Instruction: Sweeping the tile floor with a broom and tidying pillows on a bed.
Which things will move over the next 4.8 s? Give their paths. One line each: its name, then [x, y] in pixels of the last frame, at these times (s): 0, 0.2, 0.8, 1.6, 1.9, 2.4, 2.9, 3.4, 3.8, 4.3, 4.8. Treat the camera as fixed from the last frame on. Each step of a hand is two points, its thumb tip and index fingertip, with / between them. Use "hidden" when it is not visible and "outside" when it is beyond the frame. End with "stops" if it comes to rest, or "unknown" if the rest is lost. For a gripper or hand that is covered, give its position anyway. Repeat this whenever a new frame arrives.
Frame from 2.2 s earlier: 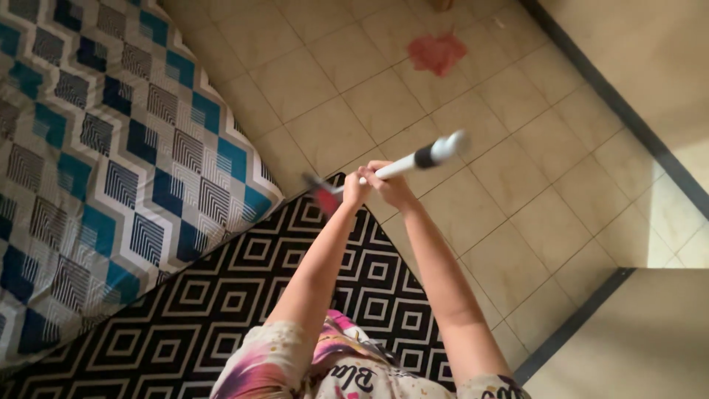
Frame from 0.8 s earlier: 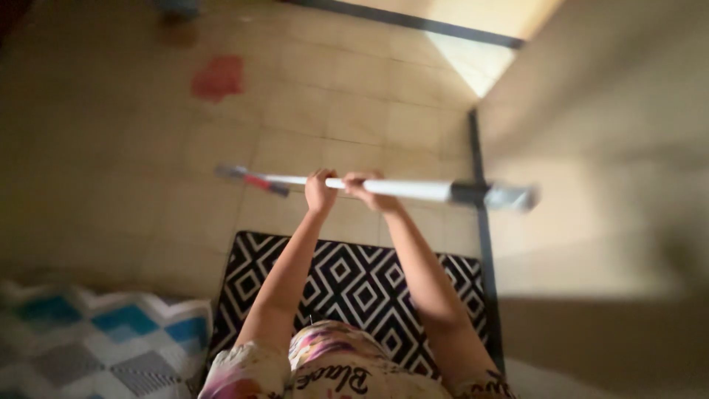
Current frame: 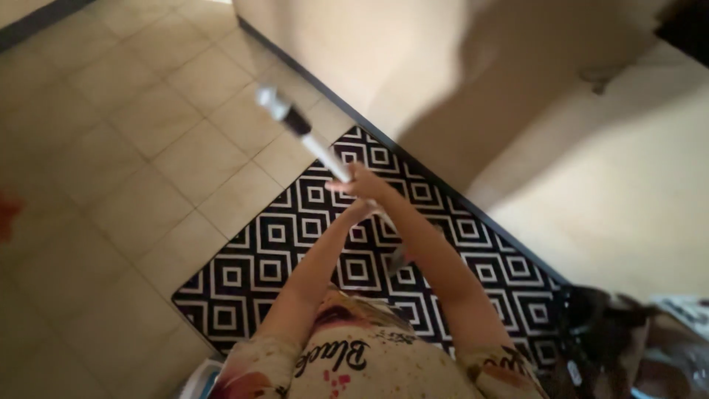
white-handled broom with red and grey head: [360, 194] [338, 208] [234, 221] [236, 234] [241, 233] [365, 180] [335, 191] [347, 173] [387, 143] [316, 179] [353, 105]
left hand: [381, 180]/[378, 178] [330, 187]/[329, 195] [247, 215]/[247, 210] [253, 223]/[253, 214] [256, 228]/[254, 226] [369, 190]/[365, 192] [360, 181]/[359, 183] [346, 178]/[343, 185] [396, 149]/[395, 136] [319, 184]/[317, 184] [356, 120]/[352, 128]
right hand: [327, 187]/[336, 186] [319, 209]/[328, 205] [200, 225]/[205, 220] [198, 231]/[214, 233] [227, 232]/[237, 237] [346, 147]/[353, 164] [312, 190]/[323, 193] [335, 159]/[345, 168] [368, 134]/[376, 142] [314, 170]/[322, 173] [340, 69]/[349, 81]

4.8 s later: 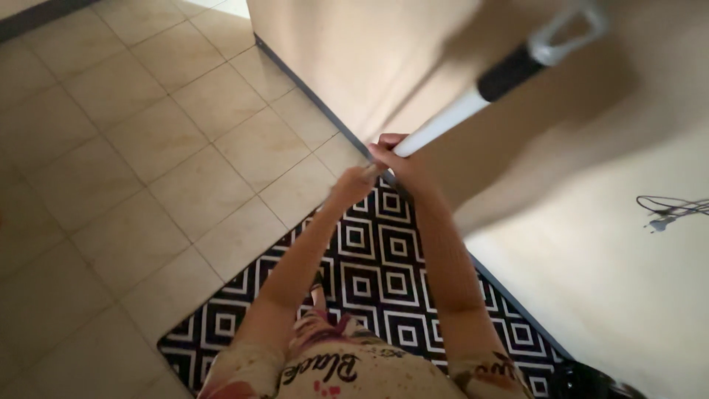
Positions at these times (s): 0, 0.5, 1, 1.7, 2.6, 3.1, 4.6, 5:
white-handled broom with red and grey head: [376, 170] [332, 176] [282, 179] [333, 104] [305, 55] [264, 64] [187, 64] [126, 90]
left hand: [373, 174]/[369, 180] [336, 176]/[332, 176] [280, 184]/[280, 178] [341, 103]/[337, 98] [305, 75]/[304, 77] [274, 45]/[272, 38] [195, 68]/[190, 71] [140, 83]/[132, 82]
right hand: [371, 149]/[380, 161] [311, 173]/[319, 175] [290, 171]/[298, 176] [315, 94]/[324, 96] [306, 8]/[311, 6] [249, 62]/[249, 60] [163, 47]/[173, 49] [126, 87]/[123, 85]

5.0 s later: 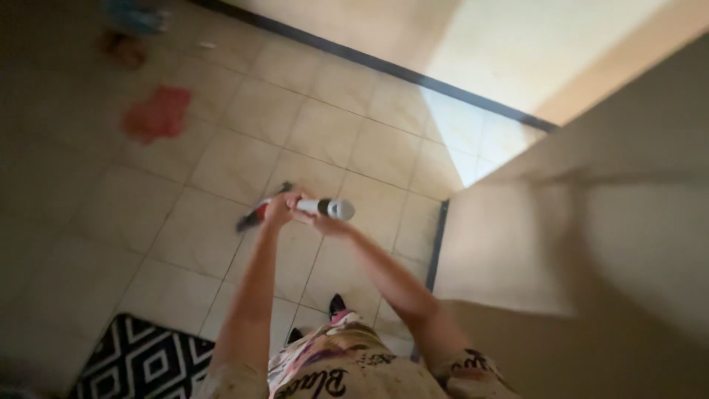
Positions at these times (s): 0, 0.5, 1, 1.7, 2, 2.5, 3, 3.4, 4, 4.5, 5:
white-handled broom with red and grey head: [292, 204] [243, 221] [210, 249] [125, 259] [120, 239] [112, 164] [156, 193] [233, 143] [365, 174] [304, 160] [427, 122]
left hand: [312, 202]/[310, 192] [253, 221]/[251, 223] [201, 232]/[204, 231] [157, 260]/[157, 264] [141, 225]/[142, 222] [145, 156]/[145, 161] [172, 175]/[156, 168] [246, 153]/[243, 146] [375, 186]/[368, 188] [305, 158]/[304, 155] [432, 141]/[428, 139]
right hand: [290, 213]/[291, 207] [223, 189]/[229, 178] [203, 255]/[195, 253] [83, 245]/[74, 232] [99, 248]/[90, 243] [67, 145]/[58, 139] [138, 199]/[142, 195] [247, 123]/[253, 134] [373, 147]/[380, 153] [326, 165]/[325, 167] [457, 71]/[455, 77]

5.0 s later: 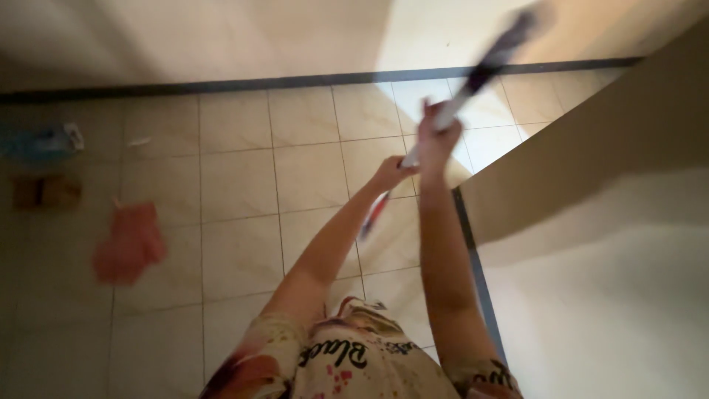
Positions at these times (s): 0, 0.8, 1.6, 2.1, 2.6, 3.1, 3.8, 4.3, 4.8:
white-handled broom with red and grey head: [409, 161] [277, 187] [299, 105] [270, 101] [306, 58] [216, 100] [243, 5] [162, 54] outside
left hand: [417, 169]/[410, 166] [279, 189]/[273, 189] [310, 109]/[307, 113] [271, 113]/[273, 115] [324, 68]/[323, 72] [226, 112]/[227, 111] [266, 28]/[265, 39] [177, 54]/[176, 54] [179, 8]/[176, 13]
right hand: [427, 108]/[429, 116] [298, 176]/[297, 178] [290, 77]/[298, 77] [287, 63]/[291, 68] [285, 26]/[293, 24] [212, 75]/[218, 77] outside [157, 32]/[163, 32] outside

